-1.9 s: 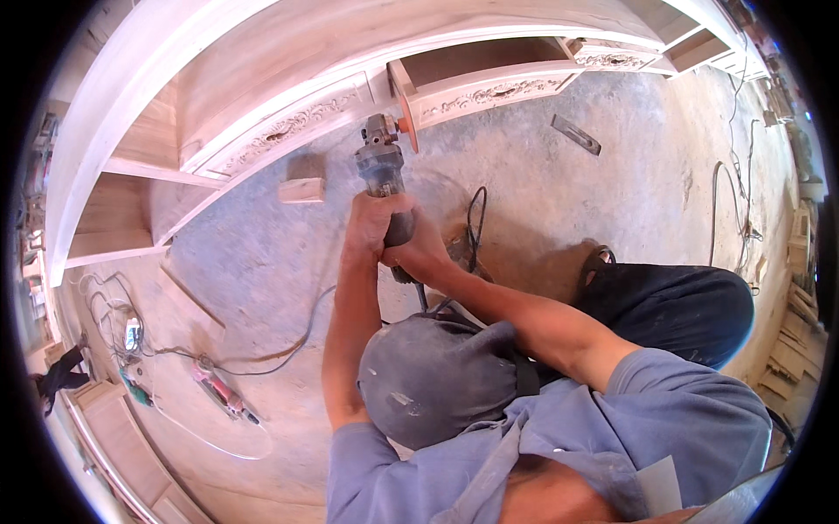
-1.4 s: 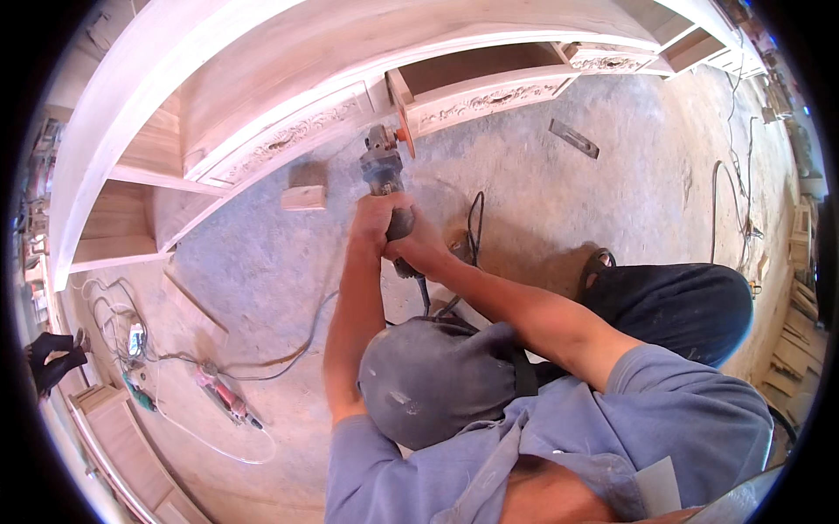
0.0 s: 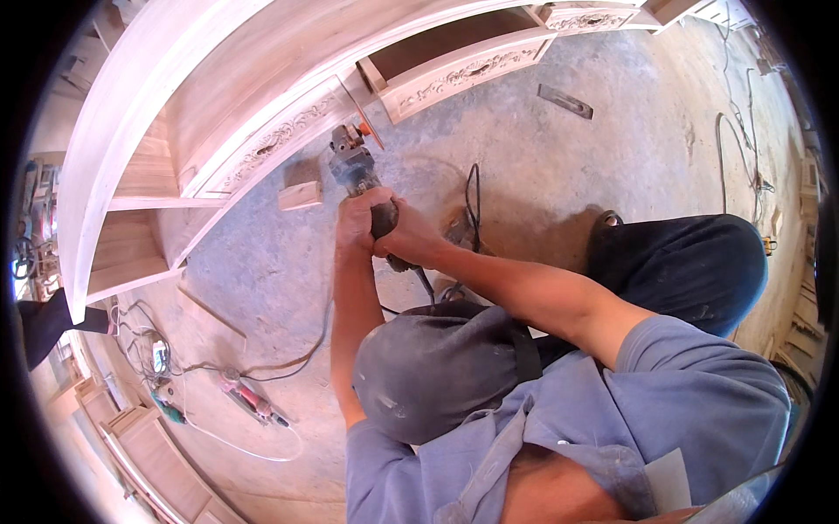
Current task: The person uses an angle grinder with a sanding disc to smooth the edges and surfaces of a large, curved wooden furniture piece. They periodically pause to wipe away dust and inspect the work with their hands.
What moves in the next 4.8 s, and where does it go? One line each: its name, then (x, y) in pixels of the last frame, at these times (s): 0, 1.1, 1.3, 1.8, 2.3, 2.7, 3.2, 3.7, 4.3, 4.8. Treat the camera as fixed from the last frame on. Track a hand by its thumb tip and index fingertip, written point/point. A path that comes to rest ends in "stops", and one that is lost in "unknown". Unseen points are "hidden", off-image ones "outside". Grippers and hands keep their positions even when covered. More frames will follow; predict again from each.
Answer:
angle grinder with sanding disc: (363, 186) (374, 181) (367, 173) (371, 177) (346, 198) (346, 234) (346, 243) (353, 249) (343, 258) (361, 240)
wide carved wooden drawer: (469, 73) (469, 73) (469, 73) (469, 73) (469, 73) (467, 70) (445, 48) (445, 50) (447, 52) (455, 46)
left hand: (384, 189)/(389, 190) (394, 190)/(396, 191) (392, 186)/(395, 186) (397, 185)/(399, 186) (367, 189)/(374, 186) (353, 222)/(355, 218) (352, 231)/(358, 228) (350, 231)/(356, 229) (349, 232)/(350, 232) (358, 215)/(356, 221)
right hand: (376, 247)/(379, 203) (384, 243)/(393, 200) (379, 243)/(390, 197) (386, 240)/(393, 201) (412, 205)/(403, 186) (485, 63)/(480, 54) (463, 38)/(457, 28) (463, 43)/(459, 37) (454, 52)/(458, 46) (402, 203)/(386, 187)

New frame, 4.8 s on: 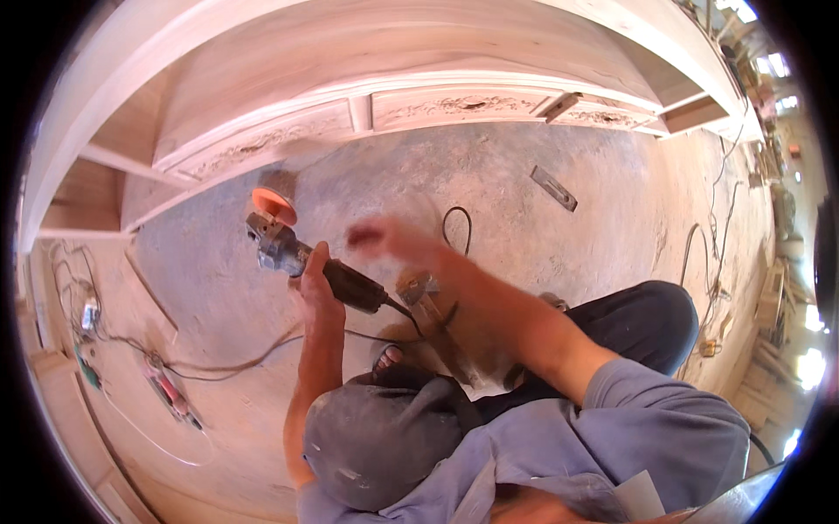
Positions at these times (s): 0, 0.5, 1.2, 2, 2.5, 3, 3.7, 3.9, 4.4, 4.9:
angle grinder with sanding disc: (315, 266) (308, 269) (272, 294) (293, 305) stops
long wooden cabinet: (406, 46) (406, 46) (406, 46) (342, 55) (394, 58) (373, 10) outside outside outside outside
left hand: (322, 246)/(318, 251) (271, 277)/(302, 256) (281, 278)/(276, 285) (319, 99)/(305, 48) (325, 3)/outside outside outside outside outside outside
right hand: (370, 248)/(358, 226) (358, 319)/(337, 294) (389, 186)/(380, 172) (570, 29)/outside (578, 22)/outside unknown

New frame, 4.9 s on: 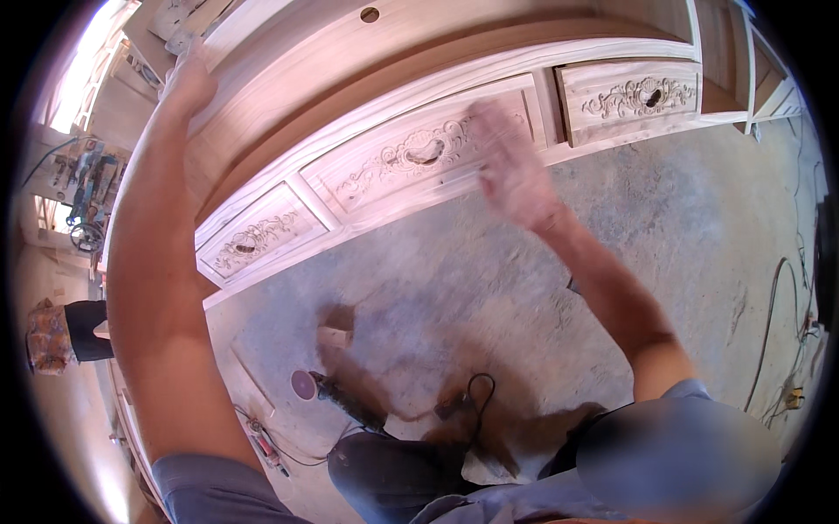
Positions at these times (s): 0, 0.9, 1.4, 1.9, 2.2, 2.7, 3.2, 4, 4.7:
wide carved wooden drawer: (422, 149) (413, 157) (414, 158) (433, 152) (436, 152) (459, 162) (470, 169) (456, 163) (458, 169)
long wooden cabinet: (374, 72) (386, 78) (380, 87) (368, 90) (353, 100) (282, 135) (312, 117) (331, 113) (348, 115)
left hand: (204, 77)/(196, 39) (212, 79)/(203, 51) (185, 113)/(165, 85) (173, 124)/(156, 92) (164, 137)/(153, 101) (140, 167)/(136, 134) (152, 164)/(149, 127) (165, 165)/(149, 129) (170, 165)/(150, 132)
right hand: (492, 162)/(480, 116) (460, 191)/(431, 153) (455, 196)/(437, 153) (473, 140)/(463, 144) (473, 135)/(464, 143) (483, 144)/(482, 146) (472, 174)/(482, 154) (465, 151)/(467, 141) (456, 164)/(468, 147)

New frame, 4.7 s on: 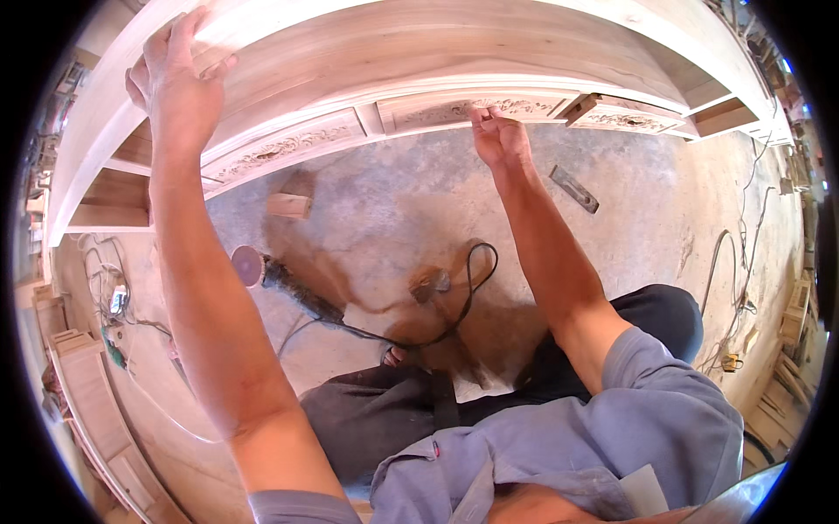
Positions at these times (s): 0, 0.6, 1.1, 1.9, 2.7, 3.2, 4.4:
wide carved wooden drawer: (477, 109) (478, 109) (438, 81) stops
small carved wooden drawer: (627, 119) (627, 119) (627, 119) (600, 82) (603, 87) (606, 90) hidden
long wooden cabinet: (419, 46) (444, 33) (429, 45) (387, 29) (372, 26) (359, 22) outside
left hand: (215, 54)/(200, 10) (270, 19)/outside (238, 15)/outside outside outside outside outside
right hand: (485, 109)/(494, 96) (499, 109)/(506, 100) (576, 21)/outside (541, 46)/(564, 29) (543, 90)/(574, 68) (537, 110)/(569, 92) (486, 219)/(493, 198)

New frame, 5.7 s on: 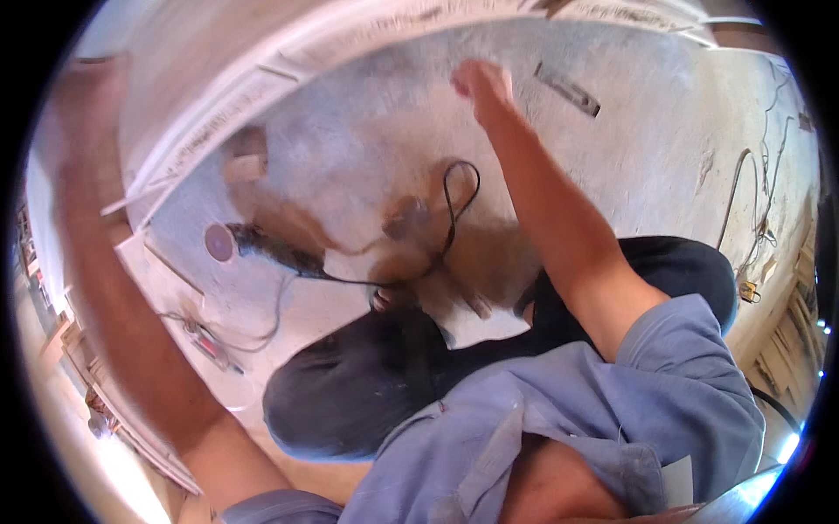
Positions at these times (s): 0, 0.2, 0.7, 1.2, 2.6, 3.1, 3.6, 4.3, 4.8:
wide carved wooden drawer: (422, 18) (422, 18) (428, 29) (428, 29) (431, 33) (427, 34) (430, 38) (460, 80) (460, 80)
wooden-handled hatchet: (439, 265) (439, 265) (439, 265) (439, 265) (439, 265) (439, 265) (439, 265) (491, 212) (513, 189)
long wooden cabinet: (262, 33) outside outside stops
right hand: (454, 72)/(454, 72) (461, 114)/(460, 116) (463, 154)/(461, 152) (436, 282)/(440, 253) (526, 11)/(549, 5) (537, 18)/(551, 7) (546, 24)/(553, 6) (517, 232)/(478, 196) (543, 249)/(553, 241)

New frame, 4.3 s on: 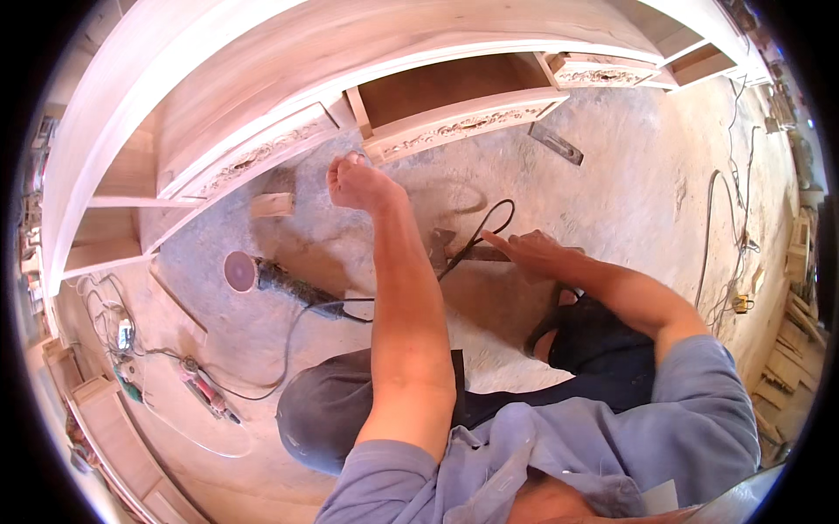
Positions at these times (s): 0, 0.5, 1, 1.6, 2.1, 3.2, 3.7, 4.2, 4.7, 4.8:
wide carved wooden drawer: (469, 123) (469, 123) (469, 123) (474, 126) (475, 125) outside stops
small carved wooden drawer: (606, 76) (606, 76) (606, 76) (606, 76) (606, 76) (606, 76) (606, 76) (606, 76) (592, 14) (593, 11)
wooden-handled hatchet: (496, 252) (497, 227) (423, 131) (419, 118) (494, 225) stops
long wooden cabinet: (354, 33) (354, 33) (354, 33) (354, 33) (354, 33) (354, 33) (376, 32) outside outside outside
left hand: (340, 160)/(343, 153) (317, 166)/(320, 160) (371, 150)/(373, 146) (370, 152)/(377, 145) (357, 160)/(361, 159) (302, 7)/outside outside unknown
right hand: (522, 263)/(485, 232) (553, 256)/(560, 248) (475, 171)/(488, 151) (451, 147)/(459, 122) (504, 174)/(504, 174) outside unknown

